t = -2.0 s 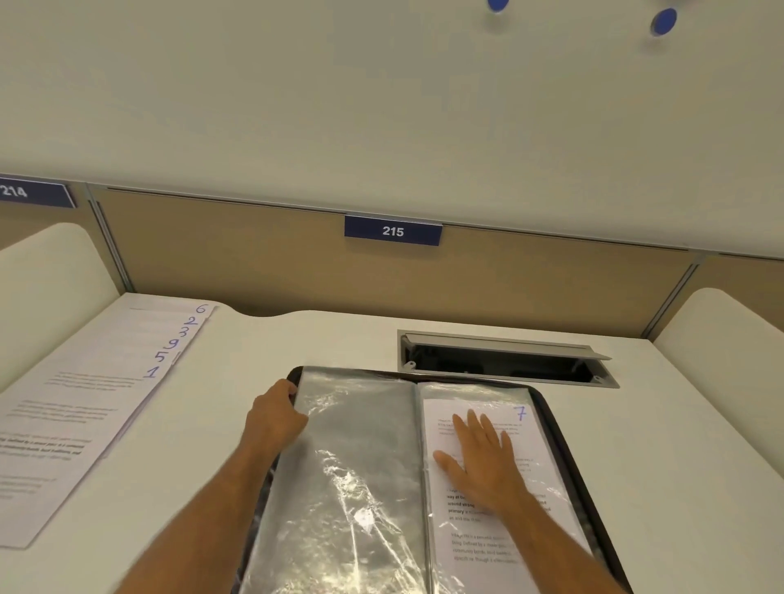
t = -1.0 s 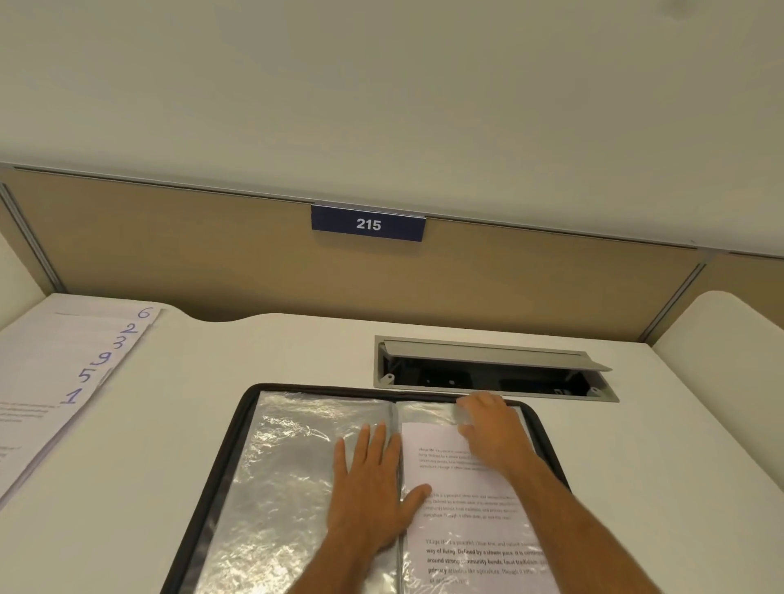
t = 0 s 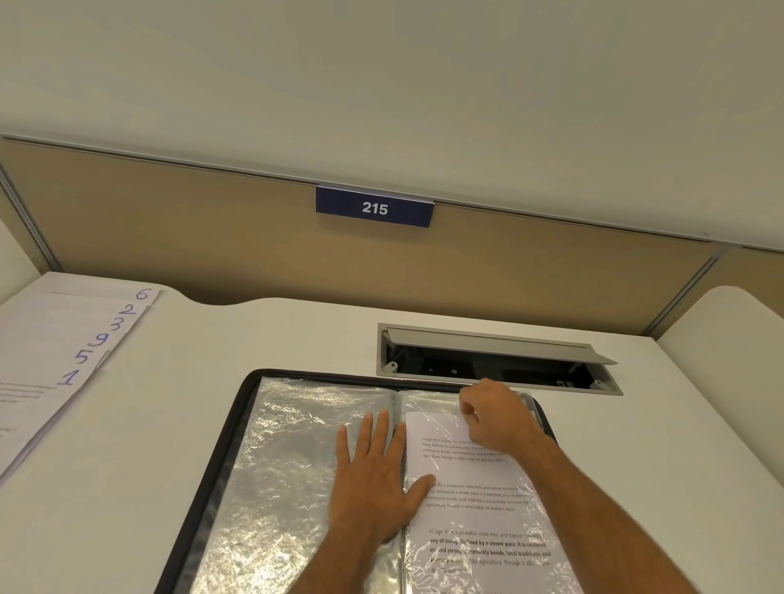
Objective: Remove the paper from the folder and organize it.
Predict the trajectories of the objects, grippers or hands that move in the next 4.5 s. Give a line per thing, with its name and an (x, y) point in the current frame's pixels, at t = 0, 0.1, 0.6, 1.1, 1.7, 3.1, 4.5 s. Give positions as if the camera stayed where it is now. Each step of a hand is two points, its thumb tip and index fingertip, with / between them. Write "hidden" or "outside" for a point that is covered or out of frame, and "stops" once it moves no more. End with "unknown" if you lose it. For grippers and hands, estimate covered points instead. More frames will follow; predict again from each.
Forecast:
printed sheet marked 7: (485, 508) (485, 508) (486, 507) (484, 478) (474, 380) (250, 361) outside
left hand: (434, 472)/(401, 413) (433, 472)/(400, 416) (433, 476)/(399, 441) (440, 483)/(397, 439) (445, 491)/(396, 437) (137, 344)/(147, 355) outside
right hand: (466, 416)/(462, 416) (468, 410)/(460, 406) (477, 408)/(465, 414) (460, 389)/(458, 389) (490, 266)/(492, 268) (303, 308)/(351, 284) outside

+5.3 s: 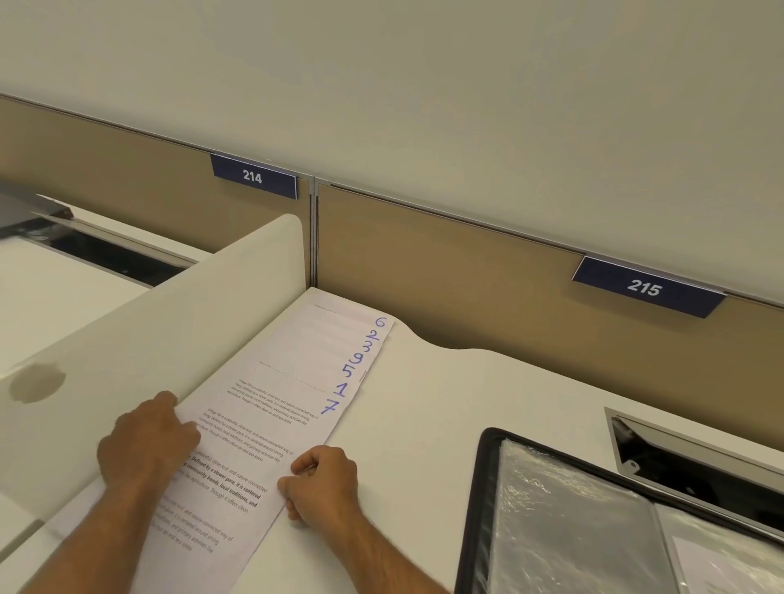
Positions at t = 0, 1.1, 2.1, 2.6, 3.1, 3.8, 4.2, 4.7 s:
printed sheet marked 7: (224, 472) (255, 418) stops
clear plastic sleeve: (725, 557) (725, 557) (725, 557) outside outside outside outside (566, 585)
left hand: (183, 424)/(170, 407) (552, 534)/(493, 445) outside outside outside/(768, 582) (572, 499)/(563, 463) (504, 523)/(495, 471) (665, 567)/(643, 511)
right hand: (284, 488)/(293, 477) (604, 582)/(648, 501) outside outside outside outside outside outside

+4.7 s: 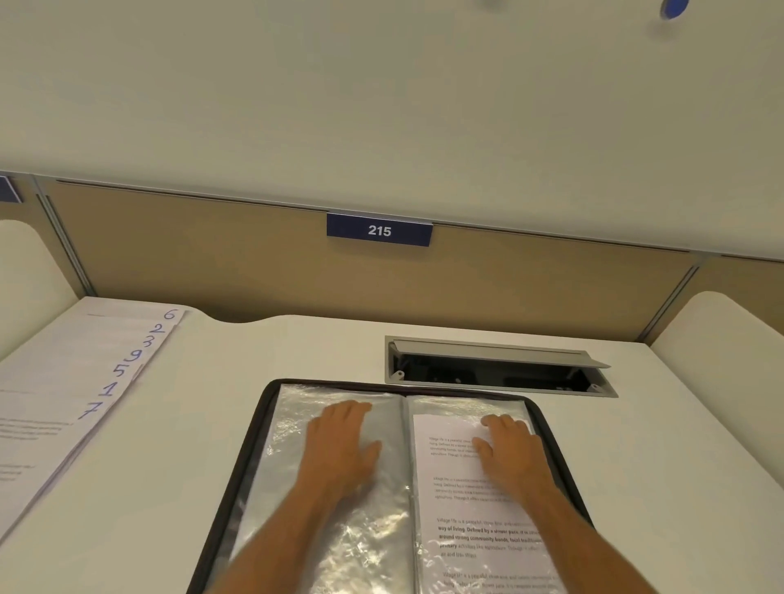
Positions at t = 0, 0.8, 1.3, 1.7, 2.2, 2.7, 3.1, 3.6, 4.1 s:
printed sheet marked 8: (483, 508) (483, 508) (483, 508) (483, 508) (491, 503) (483, 457) (473, 389) (456, 296) (383, 334)
left hand: (381, 436)/(373, 402) (436, 467)/(409, 420) (435, 466)/(409, 421) (436, 464)/(410, 419) (435, 473)/(411, 449) (446, 484)/(408, 450) (448, 487)/(409, 448) (418, 436)/(384, 392) (325, 333)/(313, 323)
right hand: (474, 434)/(481, 417) (467, 406)/(466, 393) (466, 414)/(462, 392) (466, 417)/(463, 413) (478, 412)/(468, 416) (466, 356)/(466, 360) (475, 288)/(479, 293) (489, 251)/(487, 251) (406, 261)/(406, 253)

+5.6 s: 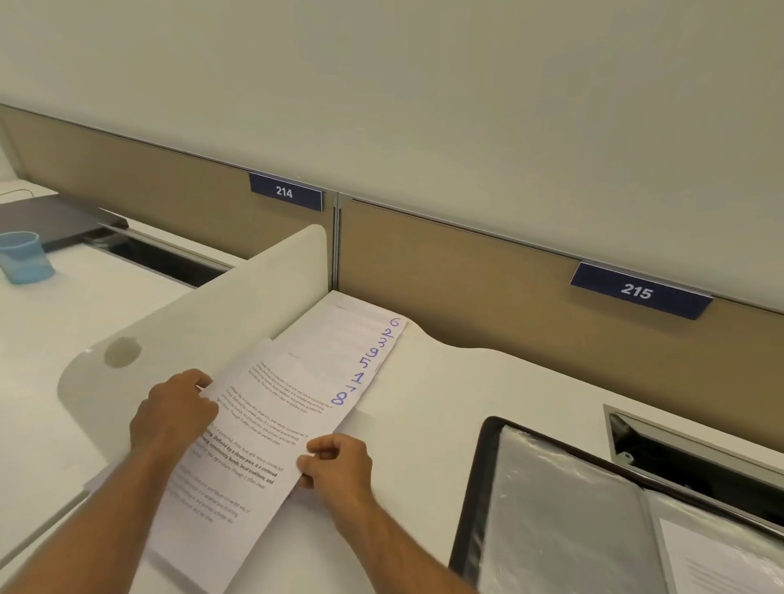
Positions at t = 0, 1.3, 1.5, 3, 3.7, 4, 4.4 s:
printed sheet marked 8: (239, 459) (228, 476) (268, 404) stops
clear plastic sleeve: (720, 551) (720, 551) (720, 551) (720, 551) outside outside outside
left hand: (197, 406)/(212, 386) (262, 403)/(244, 377) (324, 392)/(299, 368) outside/(600, 586) outside/(610, 544) outside/(689, 541) (750, 520)/(688, 473)
right hand: (303, 469)/(308, 455) (322, 447)/(340, 425) (375, 449)/(401, 404) outside outside outside (779, 550)/(722, 538)

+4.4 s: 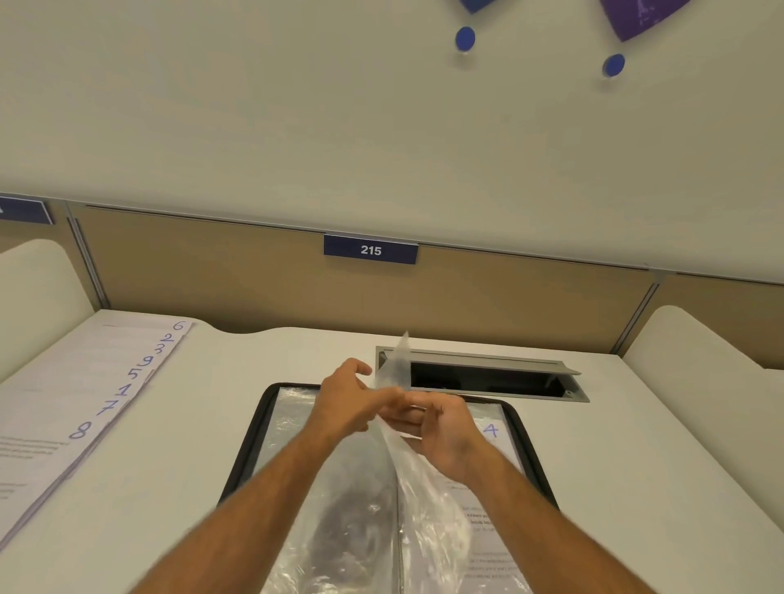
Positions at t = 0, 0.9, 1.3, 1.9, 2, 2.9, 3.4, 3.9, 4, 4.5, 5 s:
printed sheet marked 4: (484, 521) (484, 521) (484, 521) (484, 521) (484, 521) (484, 521) (484, 521) (476, 503) (475, 503) (478, 503) (468, 466)
clear plastic sleeve: (419, 472) (322, 493) (325, 492) (319, 468) stops
left hand: (398, 388)/(372, 372) (262, 441)/(256, 413) (272, 447)/(264, 408) (416, 458)/(387, 426) (416, 467)/(387, 442) (415, 465)/(387, 436) (414, 465)/(388, 434) (414, 463)/(388, 434) (414, 464)/(388, 435) (416, 456)/(391, 415) (424, 470)/(391, 437)
right hand: (407, 400)/(383, 407) (437, 480)/(462, 441) (452, 461)/(465, 450) (448, 415)/(449, 393) (449, 414)/(448, 387) (447, 422)/(447, 417) (449, 396)/(449, 405) (450, 422)/(442, 419) (449, 423)/(444, 419) (448, 426)/(443, 418) (441, 370)/(441, 374)

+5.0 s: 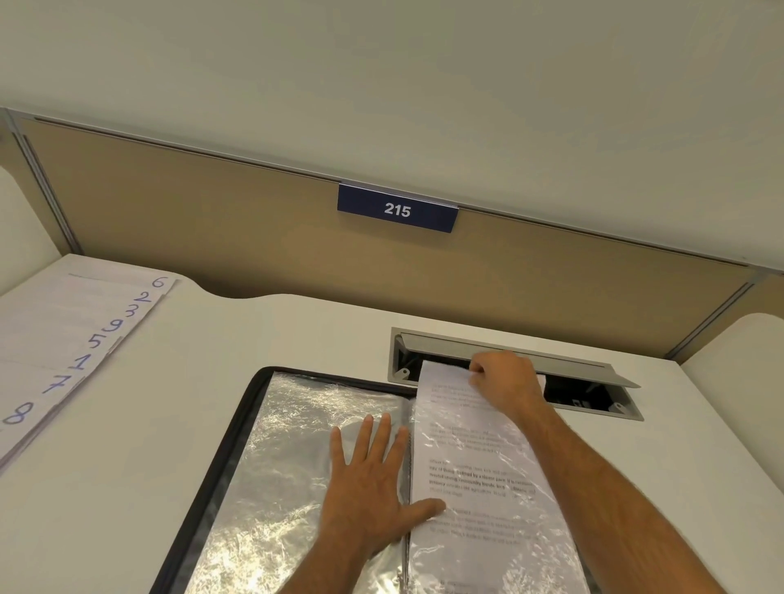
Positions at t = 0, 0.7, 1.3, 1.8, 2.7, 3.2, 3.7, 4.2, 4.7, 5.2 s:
printed sheet marked 4: (488, 478) (493, 345) (475, 327) (292, 386) outside outside outside outside outside outside
left hand: (445, 506)/(403, 448) (447, 503)/(403, 422) (387, 383)/(348, 326) (242, 342)/(251, 350) outside outside outside outside (77, 439)/(72, 383) (326, 517)/(310, 422)
right hand: (473, 371)/(472, 377) (523, 269)/(524, 273) (501, 257)/(494, 253) (384, 270)/(444, 193) outside/(10, 476) outside outside outside (162, 462)/(228, 402) (400, 531)/(441, 458)

